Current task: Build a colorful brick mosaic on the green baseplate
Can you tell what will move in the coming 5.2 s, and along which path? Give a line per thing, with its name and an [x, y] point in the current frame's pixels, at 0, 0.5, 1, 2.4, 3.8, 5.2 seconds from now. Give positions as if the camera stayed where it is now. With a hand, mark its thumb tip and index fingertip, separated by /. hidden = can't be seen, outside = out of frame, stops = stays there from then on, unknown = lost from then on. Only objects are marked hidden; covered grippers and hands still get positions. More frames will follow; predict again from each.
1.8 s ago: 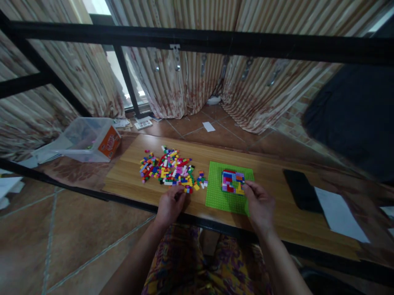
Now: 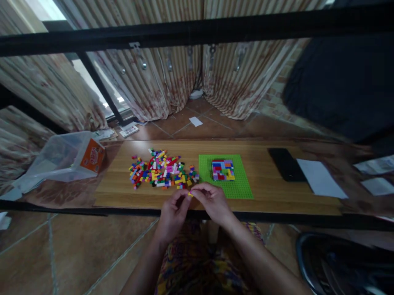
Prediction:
yellow brick: [190, 195] [217, 202] [199, 191] [198, 190] [193, 183] hidden
left hand: [192, 198]/[193, 196] [217, 204]/[218, 205] [199, 194]/[199, 195] [198, 193]/[199, 194] [196, 202]/[197, 205] [126, 206]/[127, 208]
right hand: [192, 192]/[191, 193] [220, 198]/[218, 202] [240, 172]/[237, 173] [233, 168]/[231, 169] [192, 186]/[192, 186] [139, 188]/[138, 194]

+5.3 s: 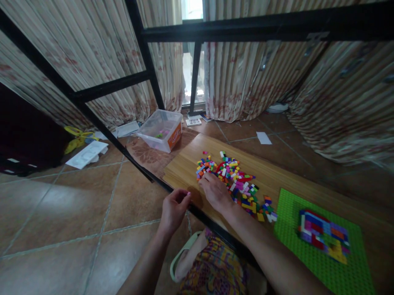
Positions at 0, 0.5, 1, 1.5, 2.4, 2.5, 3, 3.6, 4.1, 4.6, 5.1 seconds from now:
small pink brick: hidden [224, 200] [264, 227] [287, 246] [299, 247] [300, 243] [308, 250] [363, 261] [348, 247] [349, 246] [346, 244]
left hand: [192, 195]/[190, 196] [221, 205]/[216, 205] [274, 238]/[266, 234] [292, 255]/[278, 247] [293, 242]/[288, 236] [294, 242]/[289, 236] [303, 266]/[310, 269] [266, 228]/[266, 228] [264, 226]/[266, 225] stops
right hand: [203, 184]/[199, 188] [226, 199]/[221, 194] [272, 232]/[266, 222] [302, 261]/[296, 247] [301, 244]/[298, 244] [301, 240]/[298, 241] [324, 261]/[307, 252] [376, 265]/[360, 259] [355, 252]/[345, 247] [359, 253]/[353, 249] [352, 250]/[350, 245]

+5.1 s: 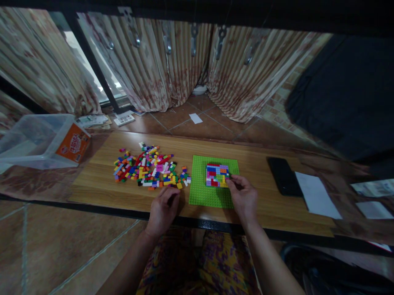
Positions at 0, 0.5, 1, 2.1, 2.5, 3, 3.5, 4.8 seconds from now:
small pink brick: [227, 178] [227, 179] [229, 179] [232, 188] [227, 180] [227, 182] [228, 181] hidden
left hand: [178, 195]/[181, 195] [178, 196]/[181, 194] [179, 196]/[180, 195] [204, 203]/[200, 199] [193, 201]/[191, 198] [192, 200]/[192, 199] [193, 202]/[192, 199] [159, 206]/[160, 201]
right hand: [229, 179]/[230, 177] [229, 179]/[231, 177] [230, 178]/[229, 178] [234, 191]/[229, 189] [229, 182]/[224, 182] [227, 181]/[224, 182] [229, 179]/[231, 176] [229, 183]/[229, 179]

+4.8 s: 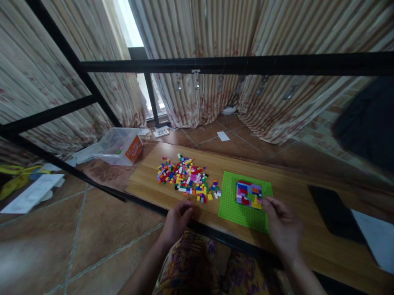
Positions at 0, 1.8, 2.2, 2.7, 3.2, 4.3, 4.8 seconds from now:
left hand: [193, 210]/[193, 206] [182, 206]/[183, 203] [163, 165]/[162, 163] [166, 162]/[168, 163] [168, 160]/[169, 163] [182, 172]/[185, 170] [185, 172]/[183, 169]
right hand: [264, 202]/[262, 199] [266, 224]/[268, 223] stops

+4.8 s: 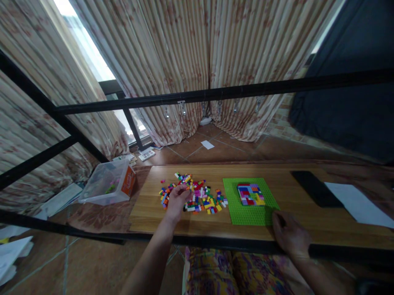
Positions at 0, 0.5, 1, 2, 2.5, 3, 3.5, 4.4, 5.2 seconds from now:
orange brick: [183, 190] [200, 192] [234, 188] [253, 190] [240, 185] [245, 179] [259, 176] hidden hidden
left hand: [190, 191]/[187, 189] [201, 195]/[199, 191] [235, 190]/[231, 186] [257, 189]/[252, 188] [245, 185]/[242, 186] [226, 180]/[226, 179] [219, 178]/[220, 178] [223, 173]/[232, 176] [230, 174]/[235, 175]
right hand: [275, 216]/[274, 214] [274, 214]/[272, 212] [274, 213]/[271, 212] [279, 197]/[272, 201] [242, 183]/[241, 187] [245, 177]/[245, 181] [260, 174]/[260, 178] [230, 187]/[228, 186] [232, 187]/[227, 186]

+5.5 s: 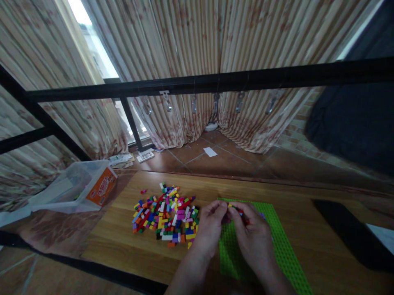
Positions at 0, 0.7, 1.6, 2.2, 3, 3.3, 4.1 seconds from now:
orange brick: [241, 215] [247, 221] hidden hidden [265, 217] [273, 218] hidden
tiny yellow brick: [230, 206] [228, 206] [231, 208] [232, 210] [220, 206] hidden hidden
left hand: [229, 203]/[230, 212] [230, 207]/[228, 205] [233, 209]/[227, 206] [234, 209]/[228, 208] [223, 210]/[227, 210] [207, 207]/[211, 208] [204, 205]/[205, 204]
right hand: [231, 209]/[227, 208] [230, 210]/[224, 203] [235, 210]/[229, 206] [234, 211]/[231, 211] [259, 199]/[255, 197] [269, 214]/[268, 199] [274, 202]/[273, 202]

